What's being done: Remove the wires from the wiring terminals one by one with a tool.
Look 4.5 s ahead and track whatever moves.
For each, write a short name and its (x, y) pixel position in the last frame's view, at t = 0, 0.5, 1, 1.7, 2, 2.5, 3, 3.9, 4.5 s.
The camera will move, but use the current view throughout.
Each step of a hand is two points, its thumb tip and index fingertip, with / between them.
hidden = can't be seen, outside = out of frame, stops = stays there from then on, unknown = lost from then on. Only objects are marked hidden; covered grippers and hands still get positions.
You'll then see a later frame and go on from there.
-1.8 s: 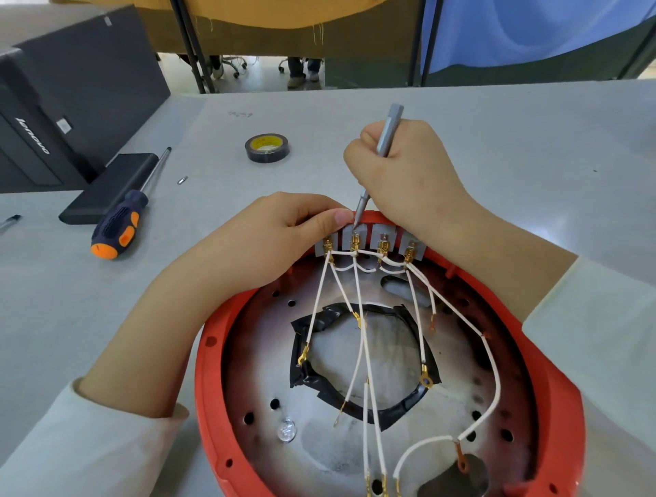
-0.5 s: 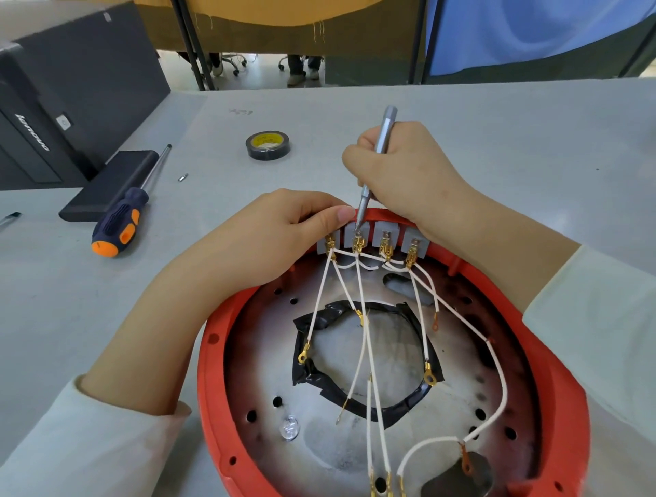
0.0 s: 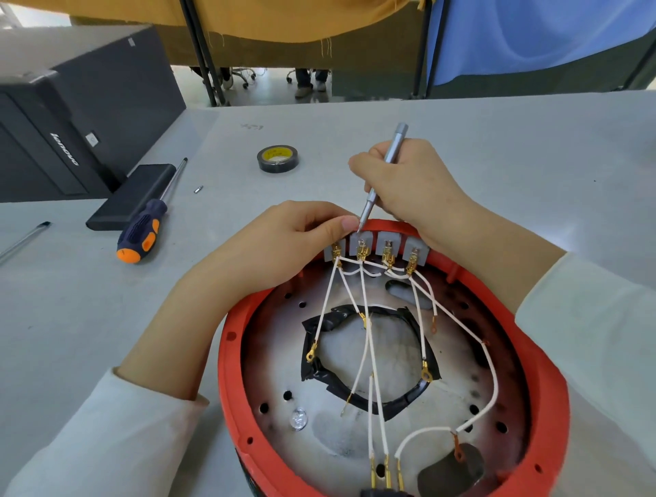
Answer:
slim gray precision screwdriver: (383, 172) (397, 171) (390, 193) (389, 197) (388, 200) (388, 201) (386, 195) (389, 178) (381, 188)
round red electric cooker base: (390, 378) (387, 383) (379, 390) (381, 397) stops
left hand: (357, 216)/(368, 228) (341, 232)/(348, 245) (350, 231)/(362, 245) (345, 231)/(358, 239) (345, 231)/(359, 237) (347, 233)/(361, 241) (345, 233)/(359, 242) (343, 231)/(358, 245) (344, 268)/(360, 251)
right hand: (354, 160)/(372, 181) (356, 138)/(383, 184) (343, 195)/(379, 212) (348, 196)/(383, 213) (346, 195)/(384, 215) (348, 195)/(390, 216) (351, 198)/(388, 209) (334, 172)/(373, 196) (345, 180)/(379, 195)

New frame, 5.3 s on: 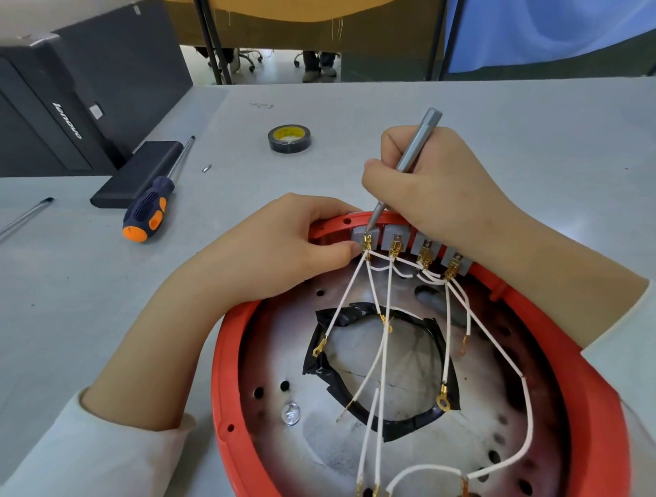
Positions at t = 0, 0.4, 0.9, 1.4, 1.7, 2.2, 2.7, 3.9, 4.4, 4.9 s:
slim gray precision screwdriver: (403, 168) (390, 162) (382, 165) (376, 171) (418, 143) (418, 169) (396, 167) (406, 152) (410, 168) (399, 163)
round red electric cooker base: (408, 390) (406, 390) (405, 388) (405, 389) (402, 388) (406, 386) (410, 381) (406, 380) stops
left hand: (368, 246)/(380, 230) (366, 248)/(381, 228) (357, 245)/(377, 224) (351, 242)/(377, 223) stops
right hand: (364, 167)/(396, 183) (350, 176)/(375, 181) (352, 174)/(381, 179) (344, 183)/(378, 178) (372, 117)/(406, 154) (382, 166)/(406, 184) (367, 176)/(396, 175) (366, 140)/(399, 162) (376, 167)/(392, 183) (363, 163)/(381, 180)

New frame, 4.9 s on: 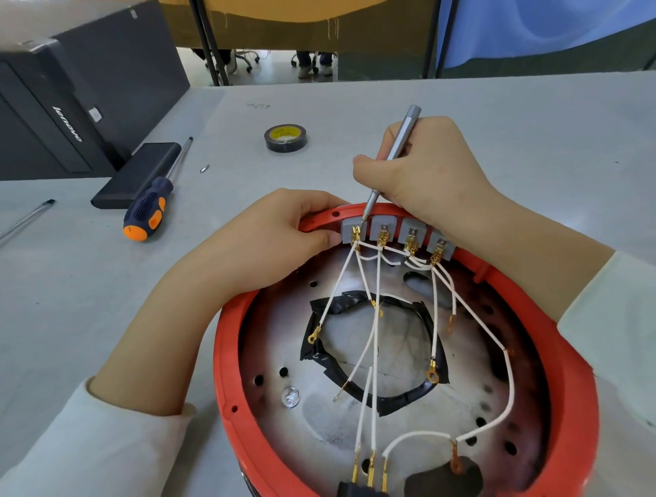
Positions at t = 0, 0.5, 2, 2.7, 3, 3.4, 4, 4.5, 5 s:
slim gray precision screwdriver: (391, 160) (376, 161) (378, 158) (376, 158) (377, 158) (376, 157) (412, 165) (408, 166) (404, 165)
right hand: (355, 160)/(374, 176) (346, 174)/(371, 172) (348, 168)/(376, 171) (346, 166)/(373, 171) (348, 167)/(375, 170) (344, 161)/(373, 168) (381, 159)/(411, 176) (380, 164)/(405, 178) (382, 149)/(396, 176)

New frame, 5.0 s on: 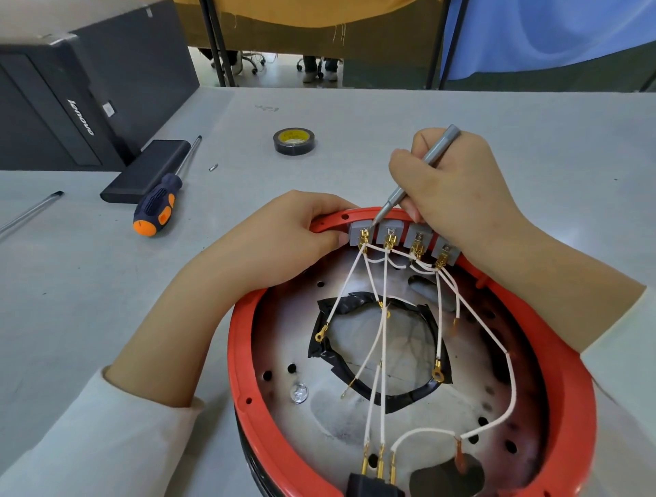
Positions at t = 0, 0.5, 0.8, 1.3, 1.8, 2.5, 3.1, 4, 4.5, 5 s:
slim gray precision screwdriver: (415, 173) (415, 176) (414, 174) (412, 175) (414, 175) (422, 158) (374, 168) (365, 178) (370, 174) (415, 167)
right hand: (394, 157)/(407, 183) (391, 140)/(405, 188) (399, 132)/(407, 181) (396, 136)/(406, 185) (398, 144)/(408, 184) (391, 126)/(422, 163) (352, 114)/(363, 169) (347, 148)/(350, 179) (350, 138)/(355, 180) (383, 165)/(407, 183)

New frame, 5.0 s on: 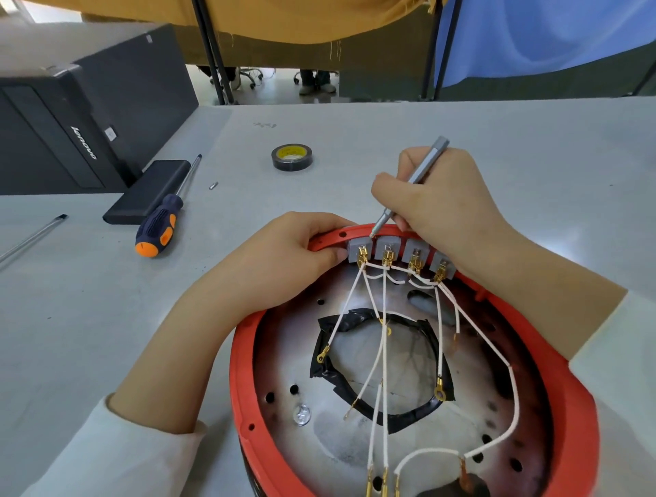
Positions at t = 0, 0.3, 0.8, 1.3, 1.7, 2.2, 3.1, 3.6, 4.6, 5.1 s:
slim gray precision screwdriver: (409, 184) (404, 189) (400, 198) (423, 172) (450, 240) (498, 219) (517, 258) (465, 202) (509, 198) (451, 199)
round red electric cooker base: (405, 382) (407, 381) (404, 379) (404, 379) (401, 378) (399, 377) (400, 393) (410, 377) (426, 340) (440, 356)
white wire chain with gold connectors: (436, 284) (436, 284) (435, 288) (433, 286) (435, 290) (451, 271) (412, 211) (429, 242) (483, 369) (483, 369)
left hand: (351, 248)/(374, 235) (351, 247)/(374, 236) (349, 250)/(375, 239) (348, 249)/(373, 237) (343, 250)/(363, 234) (347, 242)/(364, 215) (349, 178)/(364, 204) (370, 243)/(354, 217) (314, 255)/(332, 211) (371, 234)/(373, 203)
right hand: (378, 182)/(402, 200) (376, 189)/(395, 202) (370, 195)/(403, 208) (371, 142)/(359, 177) (400, 267)/(413, 252) (419, 250)/(454, 237) (444, 276)/(490, 271) (395, 251)/(432, 219) (476, 235)/(500, 208) (414, 220)/(446, 216)

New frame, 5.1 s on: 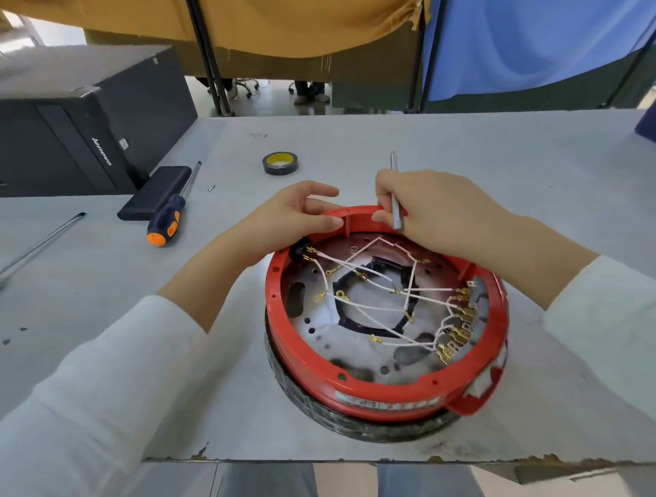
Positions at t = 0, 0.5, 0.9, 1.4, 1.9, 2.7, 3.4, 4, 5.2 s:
slim gray precision screwdriver: (395, 195) (414, 185) (360, 197) (356, 198) (354, 201) (344, 195) (353, 200) (346, 194) (346, 194)
round red electric cooker base: (385, 313) (397, 334) (395, 333) (391, 331) stops
left hand: (338, 224)/(341, 200) (326, 218)/(347, 230) (330, 211)/(347, 230) (329, 212)/(349, 228) (330, 213)/(350, 230) (329, 213)/(353, 232) (333, 214)/(354, 229) (331, 212)/(350, 234) (334, 212)/(353, 229)
right hand: (369, 212)/(390, 208) (368, 172)/(393, 189) (320, 178)/(340, 220) (324, 165)/(341, 214) (323, 170)/(341, 214) (312, 176)/(331, 216) (321, 174)/(336, 217) (315, 172)/(330, 217) (318, 169)/(331, 213)

